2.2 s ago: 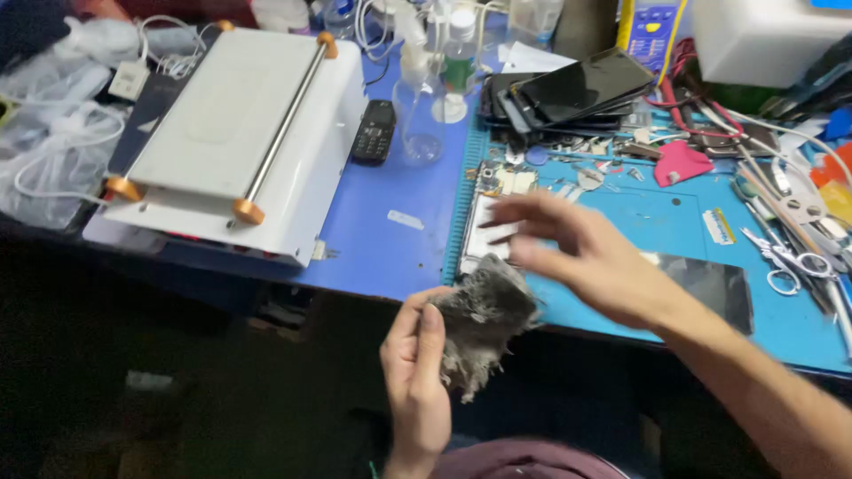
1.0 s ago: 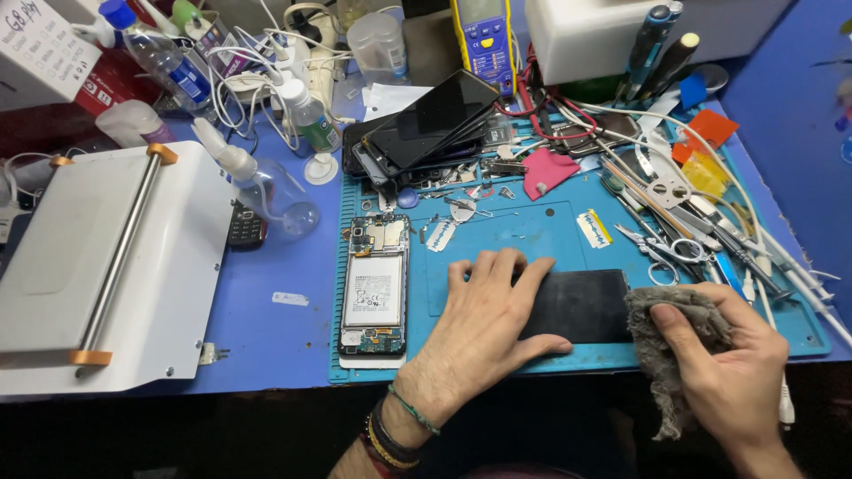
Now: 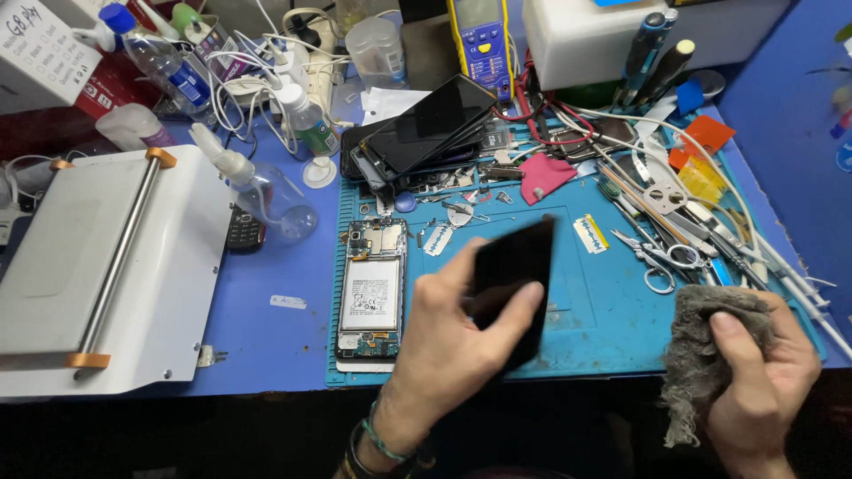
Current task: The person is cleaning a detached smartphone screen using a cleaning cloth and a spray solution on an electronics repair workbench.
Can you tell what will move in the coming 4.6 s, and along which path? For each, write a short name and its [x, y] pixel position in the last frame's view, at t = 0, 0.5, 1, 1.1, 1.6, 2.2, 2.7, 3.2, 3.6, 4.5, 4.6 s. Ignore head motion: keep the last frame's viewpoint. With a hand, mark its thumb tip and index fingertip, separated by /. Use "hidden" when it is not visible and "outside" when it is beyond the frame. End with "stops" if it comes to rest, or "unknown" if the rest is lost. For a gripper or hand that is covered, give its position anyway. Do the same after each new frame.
grey frayed cleaning cloth: [706, 343] [653, 318] [479, 300] [472, 312] [449, 324] [450, 301] [432, 323] [443, 279] [429, 334] [408, 331] [410, 320]
black detached smartphone screen: [509, 295] [489, 310] [476, 305] [476, 309] [454, 305] [457, 323] [445, 311] [456, 328] [457, 320] stops
left hand: [532, 299]/[522, 266] [405, 251]/[492, 215] [407, 272]/[472, 210] [407, 273]/[478, 211] [386, 264]/[427, 205] [391, 277]/[432, 215] [382, 277]/[435, 218] [395, 287]/[453, 238] [392, 279]/[429, 218] [398, 276]/[423, 210] [412, 293]/[429, 216]
right hand: [728, 326]/[719, 299] [654, 311]/[674, 286] [499, 325]/[469, 296] [492, 336]/[467, 308] [488, 358]/[448, 313] [492, 331]/[448, 287] [472, 359]/[434, 315] [480, 312]/[444, 262] [471, 371]/[430, 325] [451, 358]/[409, 319] [454, 335]/[410, 297]

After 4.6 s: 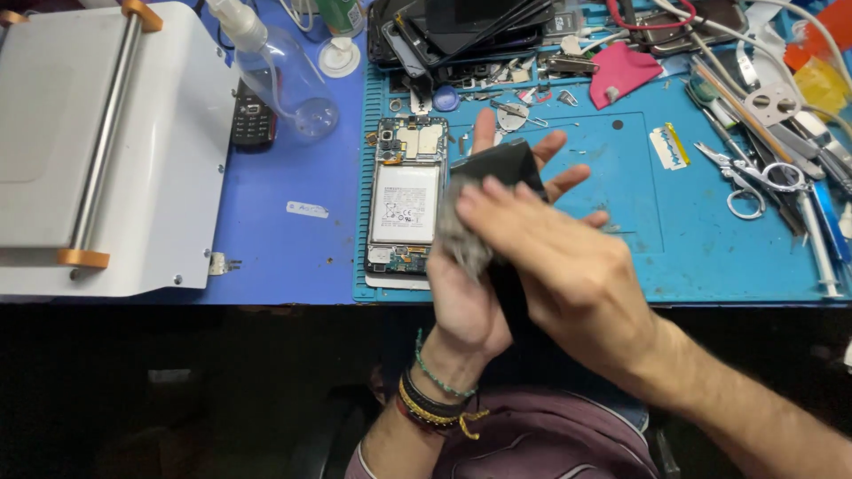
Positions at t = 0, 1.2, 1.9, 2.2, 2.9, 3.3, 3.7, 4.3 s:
grey frayed cleaning cloth: [463, 232] [478, 220] [483, 210] [474, 227] [458, 226] [486, 300] [491, 306] [466, 286]
black detached smartphone screen: [511, 237] [524, 229] [534, 239] [522, 228] [515, 227] [487, 219] [489, 212] [458, 194]
left hand: [468, 200]/[486, 110] [488, 190]/[491, 107] [506, 201]/[513, 121] [489, 190]/[491, 106] [473, 202]/[468, 115] [398, 171]/[428, 100] [393, 183]/[492, 118] [385, 182]/[427, 106]
right hand: [512, 252]/[468, 204] [515, 261]/[481, 206] [518, 248]/[485, 185] [516, 272]/[481, 210] [497, 263]/[463, 209] [521, 330]/[486, 282] [516, 345]/[496, 300] [498, 316]/[466, 270]

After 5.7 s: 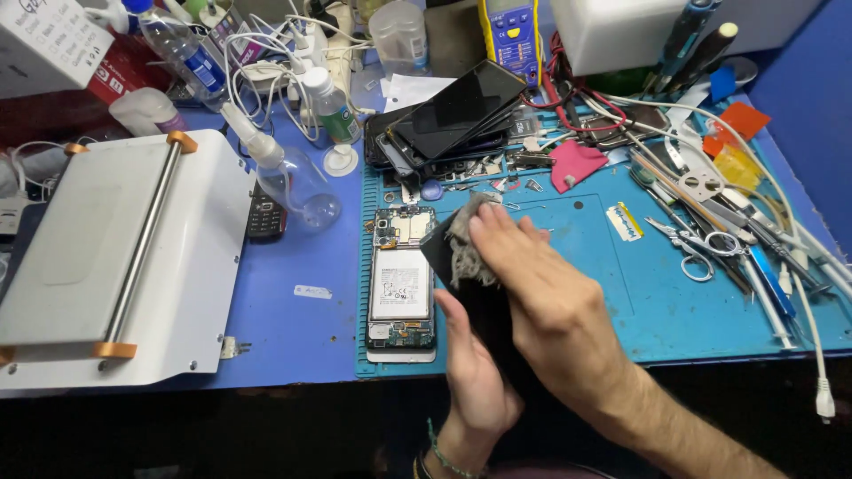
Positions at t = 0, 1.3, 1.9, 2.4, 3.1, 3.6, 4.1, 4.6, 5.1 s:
grey frayed cleaning cloth: [473, 239] [480, 285] [475, 313] [476, 281] [471, 298] [458, 292] [462, 262] [462, 278] [469, 244]
black detached smartphone screen: [493, 295] [467, 279] [479, 284] [481, 288] [462, 272] [463, 276] [477, 283] [479, 284] [495, 292]
left hand: [440, 297]/[504, 237] [417, 270]/[473, 200] [425, 276]/[475, 217] [432, 275]/[462, 211] [409, 262]/[496, 207] [412, 262]/[479, 198] [418, 275]/[481, 230] [424, 267]/[488, 210] [442, 271]/[491, 223]
right hand: [499, 286]/[474, 223] [512, 324]/[481, 272] [513, 348]/[474, 299] [513, 320]/[480, 265] [507, 340]/[473, 285] [497, 327]/[461, 277] [506, 296]/[467, 244] [502, 302]/[466, 264] [510, 284]/[476, 233]

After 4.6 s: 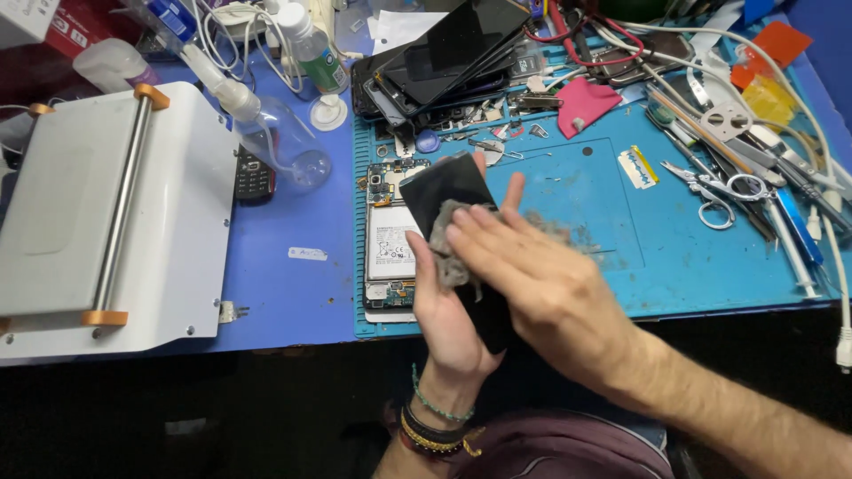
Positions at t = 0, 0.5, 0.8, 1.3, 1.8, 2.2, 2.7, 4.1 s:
grey frayed cleaning cloth: [451, 245] [459, 207] [473, 248] [476, 201] [487, 203] [498, 221] [554, 216] [589, 346]
black detached smartphone screen: [471, 250] [488, 259] [486, 248] [504, 267] [515, 276] [522, 276] [520, 285] [558, 417]
left hand: [411, 234]/[480, 169] [430, 237]/[484, 183] [418, 232]/[483, 174] [443, 247]/[497, 192] [459, 262]/[524, 209] [468, 265]/[523, 221] [453, 247]/[488, 191] [501, 354]/[550, 323]
right hand: [495, 269]/[455, 229] [505, 249]/[465, 195] [500, 278]/[474, 226] [518, 228]/[483, 176] [531, 239]/[496, 177] [502, 269]/[500, 193] [540, 228]/[535, 190] [604, 350]/[570, 316]

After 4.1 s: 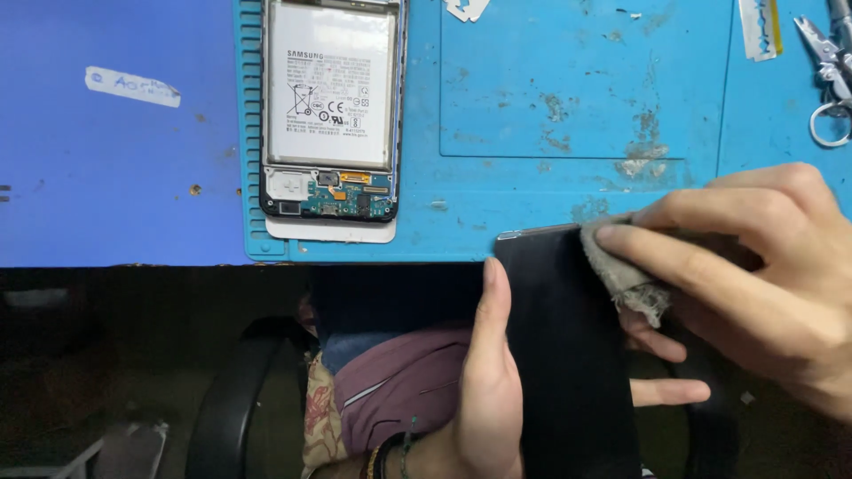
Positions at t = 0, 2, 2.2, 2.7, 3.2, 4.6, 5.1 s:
grey frayed cleaning cloth: [626, 271] [641, 272] [672, 261] [684, 236] [605, 252] [603, 246] [595, 256]
left hand: [494, 273]/[565, 225] [496, 263]/[636, 263] [499, 259]/[641, 262] [495, 257]/[634, 268] [490, 269]/[578, 239] [491, 267]/[575, 253] [495, 254]/[622, 274]
right hand: [639, 274]/[611, 227] [660, 281]/[631, 258] [695, 301]/[666, 239] [642, 256]/[655, 224] [642, 258]/[611, 236] [640, 271]/[613, 231] [637, 275]/[611, 243]

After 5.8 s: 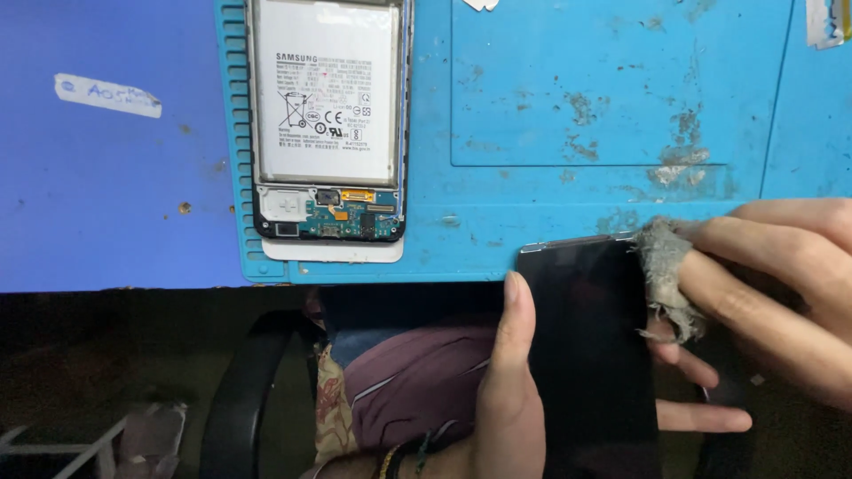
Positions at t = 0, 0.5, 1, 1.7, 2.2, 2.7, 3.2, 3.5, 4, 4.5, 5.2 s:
grey frayed cleaning cloth: [666, 274] [655, 295] [651, 269] [645, 276] [643, 288] [649, 289] [641, 267] [627, 251] [622, 245] stops
left hand: [508, 272]/[661, 281] [508, 274]/[654, 256] [500, 286]/[538, 239] [507, 286]/[586, 239] [499, 301]/[524, 266] [505, 297]/[572, 253] [499, 298]/[535, 258] [496, 296]/[514, 252] [501, 295]/[530, 256] [496, 295]/[535, 255] [503, 302]/[524, 267]
right hand: [691, 303]/[660, 265] [694, 320]/[657, 291] [702, 320]/[659, 270] [675, 320]/[651, 276] [696, 341]/[650, 292] [662, 335]/[649, 275] [659, 301]/[634, 244] [656, 303]/[642, 253] [672, 319]/[643, 253] [661, 310]/[640, 249] [666, 302]/[641, 246]

